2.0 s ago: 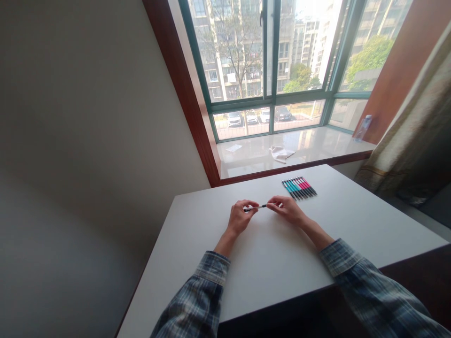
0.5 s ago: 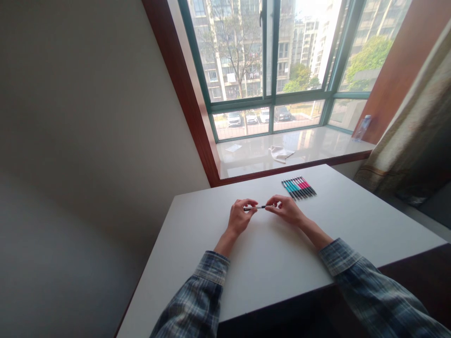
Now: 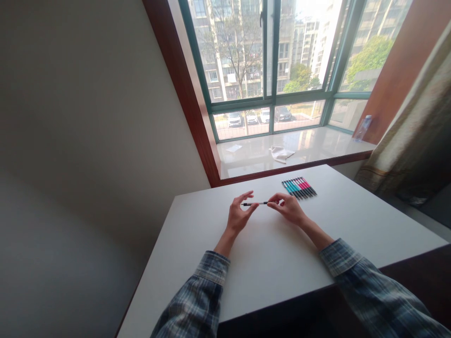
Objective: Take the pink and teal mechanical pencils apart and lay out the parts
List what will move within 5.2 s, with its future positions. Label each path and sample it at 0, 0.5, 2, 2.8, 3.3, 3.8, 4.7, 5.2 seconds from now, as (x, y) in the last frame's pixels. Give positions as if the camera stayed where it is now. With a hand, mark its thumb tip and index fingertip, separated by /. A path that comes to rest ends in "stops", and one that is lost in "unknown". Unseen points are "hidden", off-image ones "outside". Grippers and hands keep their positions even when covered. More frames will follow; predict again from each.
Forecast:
white mechanical pencil with black grip: (256, 204) (252, 211) (311, 182) (309, 185) (308, 185) hidden hidden hidden
left hand: (257, 203)/(254, 192) (234, 194)/(241, 186) (235, 194)/(239, 191) (240, 198)/(241, 193) (242, 198)/(243, 194) stops
right hand: (268, 203)/(269, 204) (264, 209)/(264, 209) (318, 188)/(319, 186) (315, 189)/(315, 187) (308, 185)/(309, 186) (307, 186)/(308, 185) (303, 187)/(304, 186) (287, 191)/(300, 176)

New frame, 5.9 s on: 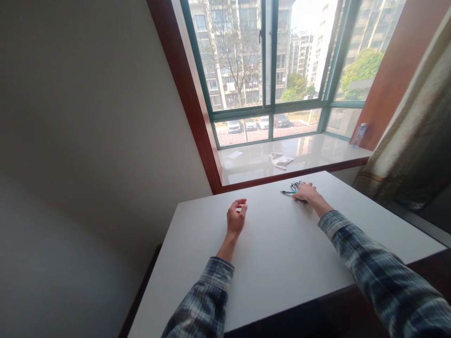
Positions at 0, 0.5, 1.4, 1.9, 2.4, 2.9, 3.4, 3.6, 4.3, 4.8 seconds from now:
bunch of pink and teal mechanical pencils: (296, 191) (294, 194) (287, 203) (283, 207) (244, 203) (245, 203) (244, 206) (245, 206) (236, 213) (238, 214)
left hand: (245, 204)/(247, 201) (249, 206)/(250, 203) (249, 208)/(251, 204) (250, 207)/(251, 205) (255, 205)/(251, 197) (255, 206)/(250, 202) (256, 208)/(250, 200) (255, 207)/(250, 201) (231, 205)/(227, 201) (233, 209)/(234, 202)

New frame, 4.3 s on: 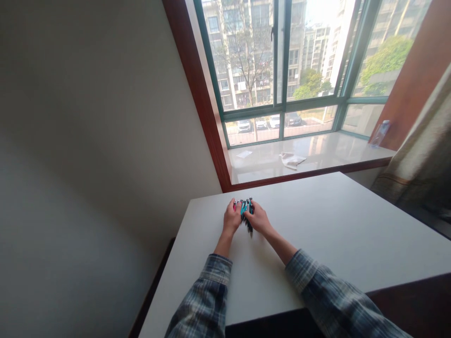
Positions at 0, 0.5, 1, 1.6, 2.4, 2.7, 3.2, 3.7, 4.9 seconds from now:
bunch of pink and teal mechanical pencils: (245, 211) (246, 212) (246, 213) (236, 215) (233, 213) (238, 207) (240, 204) (239, 204) (236, 207)
right hand: (246, 212)/(245, 204) (250, 213)/(246, 208) (250, 211)/(245, 208) (237, 223)/(231, 215) (236, 221)/(230, 215) (236, 219)/(234, 220) (239, 215)/(237, 214) (238, 216)/(237, 216) (236, 215)/(235, 212)

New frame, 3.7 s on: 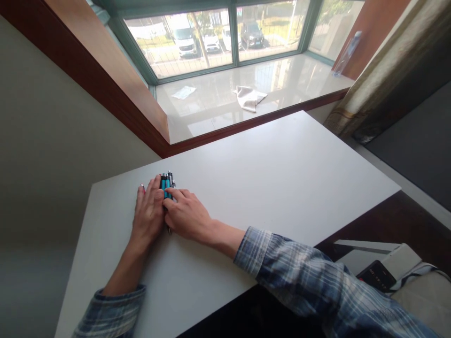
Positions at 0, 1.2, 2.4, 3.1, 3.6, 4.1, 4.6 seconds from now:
bunch of pink and teal mechanical pencils: (165, 192) (160, 197) (145, 218) (145, 218) (146, 219) (145, 218) (136, 222)
teal mechanical pencil: hidden hidden (180, 197) (169, 213) (170, 211) (155, 218) (152, 219)
left hand: (158, 192)/(162, 177) (154, 196)/(158, 182) (134, 208)/(136, 195) (130, 209)/(133, 195) (140, 212)/(132, 194) (148, 222)/(151, 198) (123, 217)/(132, 204)
right hand: (166, 211)/(164, 210) (160, 212)/(159, 206) (178, 202)/(179, 192) (171, 219)/(164, 216) (171, 221)/(165, 214) (157, 229)/(148, 221) (161, 235)/(147, 242)

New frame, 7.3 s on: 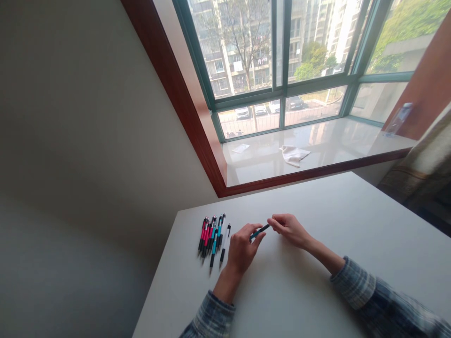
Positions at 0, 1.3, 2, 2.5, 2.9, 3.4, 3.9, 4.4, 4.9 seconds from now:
teal mechanical pencil: (256, 233) (258, 234) (257, 234) (256, 233) (258, 233) (257, 233) (255, 232) (255, 231) (251, 224)
small metal pencil tip: hidden hidden hidden hidden hidden (266, 221) (286, 199) (298, 200) (299, 202)
black pencil grip section: (264, 227) (266, 229) (265, 227) (263, 225) (264, 227) (263, 225) (262, 224) (261, 224) (257, 216)
left hand: (265, 234)/(264, 227) (265, 233)/(267, 232) (263, 230)/(265, 236) (262, 229)/(264, 233) (263, 230)/(265, 234) (260, 228)/(265, 238) (259, 228)/(264, 237) (259, 228)/(263, 234) (256, 224)/(260, 217)
right hand: (268, 219)/(277, 232) (268, 220)/(281, 230) (267, 223)/(272, 228) (266, 221)/(270, 227) (266, 219)/(271, 227) (267, 222)/(265, 222) (288, 200)/(285, 196) (301, 201)/(296, 197) (280, 213)/(285, 210)

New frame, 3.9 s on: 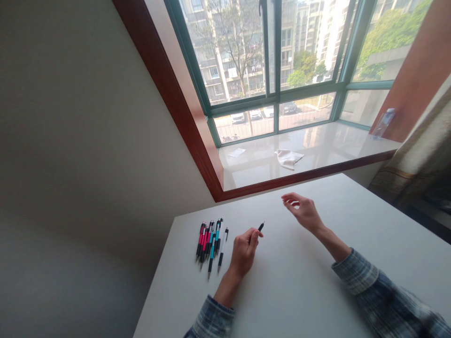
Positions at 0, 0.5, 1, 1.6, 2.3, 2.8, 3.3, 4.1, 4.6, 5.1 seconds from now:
teal mechanical pencil: (254, 236) (254, 235) (250, 227) (263, 243) (266, 240) (269, 246) (270, 246) (271, 246) stops
small metal pencil tip: (284, 202) (295, 203) (296, 204) (297, 206) (297, 206) (297, 206) (297, 206) (297, 206) (297, 206) hidden
black pencil grip section: (261, 227) (260, 227) (256, 219) (270, 237) (268, 232) (270, 230) (270, 231) (271, 232) (270, 225) (284, 207)
left hand: (259, 231)/(263, 240) (259, 231)/(262, 237) (255, 227)/(259, 220) (270, 241)/(269, 241) (268, 237)/(272, 239) (272, 239)/(276, 239) (273, 240)/(276, 237) stops
right hand: (285, 203)/(282, 199) (298, 203)/(293, 199) (278, 215)/(283, 213) (268, 227)/(280, 238) (269, 228)/(264, 223) (270, 231)/(268, 216) (271, 231)/(267, 213) (271, 231)/(268, 215) (273, 225)/(268, 209) (285, 208)/(283, 196)

